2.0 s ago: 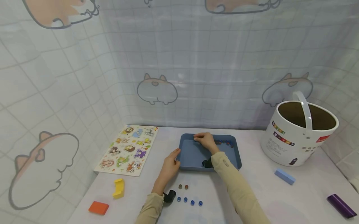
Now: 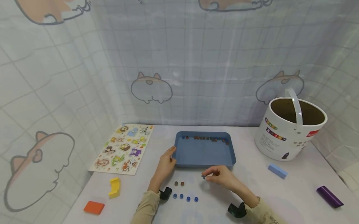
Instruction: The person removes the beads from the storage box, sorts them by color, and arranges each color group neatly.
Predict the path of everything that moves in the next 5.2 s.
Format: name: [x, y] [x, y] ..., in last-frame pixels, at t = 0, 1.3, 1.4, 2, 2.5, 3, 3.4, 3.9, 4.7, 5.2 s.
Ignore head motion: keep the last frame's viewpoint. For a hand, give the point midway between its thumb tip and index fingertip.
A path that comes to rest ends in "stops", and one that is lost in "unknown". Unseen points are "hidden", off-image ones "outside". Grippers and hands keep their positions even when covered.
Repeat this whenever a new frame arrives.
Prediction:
blue glass bead: [204, 177] [203, 199] stops
blue glass bead: hidden [179, 142] [179, 142] [179, 142] [179, 142] [179, 142] hidden hidden [181, 139] [197, 141]
right hand: [200, 178] [201, 174] [201, 169] [193, 137] [183, 131] [180, 133] [176, 138] [175, 141] [175, 138] [192, 142]

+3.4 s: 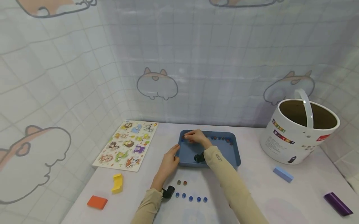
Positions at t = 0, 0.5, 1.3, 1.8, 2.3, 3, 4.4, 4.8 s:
blue glass bead: hidden hidden [185, 138] [201, 141] [212, 173] [213, 198] stops
right hand: [180, 137] [179, 139] [179, 136] [196, 141] [207, 174] [206, 201] [193, 137] [186, 130]

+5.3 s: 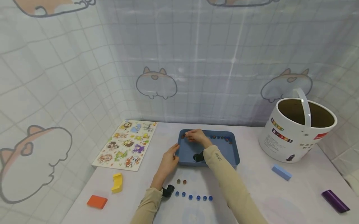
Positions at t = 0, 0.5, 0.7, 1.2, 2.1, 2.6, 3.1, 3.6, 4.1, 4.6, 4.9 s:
reddish-brown glass bead: hidden hidden hidden hidden [193, 133] [191, 155] [190, 177] [190, 183] stops
right hand: [181, 134] [179, 137] [178, 139] [177, 138] [189, 133] [187, 156] [184, 178] [184, 188] [194, 160] [199, 133] [197, 134]

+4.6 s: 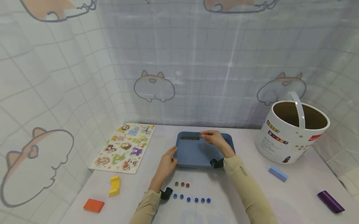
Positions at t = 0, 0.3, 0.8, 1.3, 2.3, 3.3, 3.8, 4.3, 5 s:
brown glass bead: hidden hidden hidden hidden hidden [202, 151] [194, 176] [194, 184] [195, 186]
right hand: [197, 135] [195, 136] [194, 139] [196, 139] [190, 140] [197, 149] [190, 177] [188, 187] [196, 157]

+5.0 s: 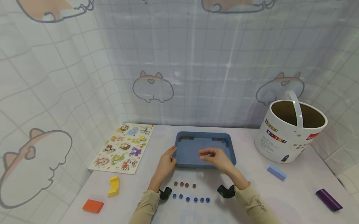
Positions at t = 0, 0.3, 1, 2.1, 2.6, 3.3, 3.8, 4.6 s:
brown glass bead: hidden hidden hidden hidden [181, 141] [198, 144] [198, 168] [200, 184]
right hand: [195, 157] [193, 138] [179, 137] [175, 143] [177, 141] [193, 144] [194, 170] [195, 188]

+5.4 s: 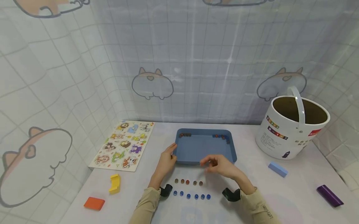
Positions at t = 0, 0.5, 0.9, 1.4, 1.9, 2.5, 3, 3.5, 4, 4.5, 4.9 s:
brown glass bead: hidden hidden hidden hidden hidden [187, 135] [197, 137] [207, 147] [210, 163] [208, 177] [207, 182]
right hand: [198, 169] [198, 132] [185, 132] [179, 136] [174, 139] [181, 133] [193, 137] [203, 147] [208, 163] [206, 178] [202, 184]

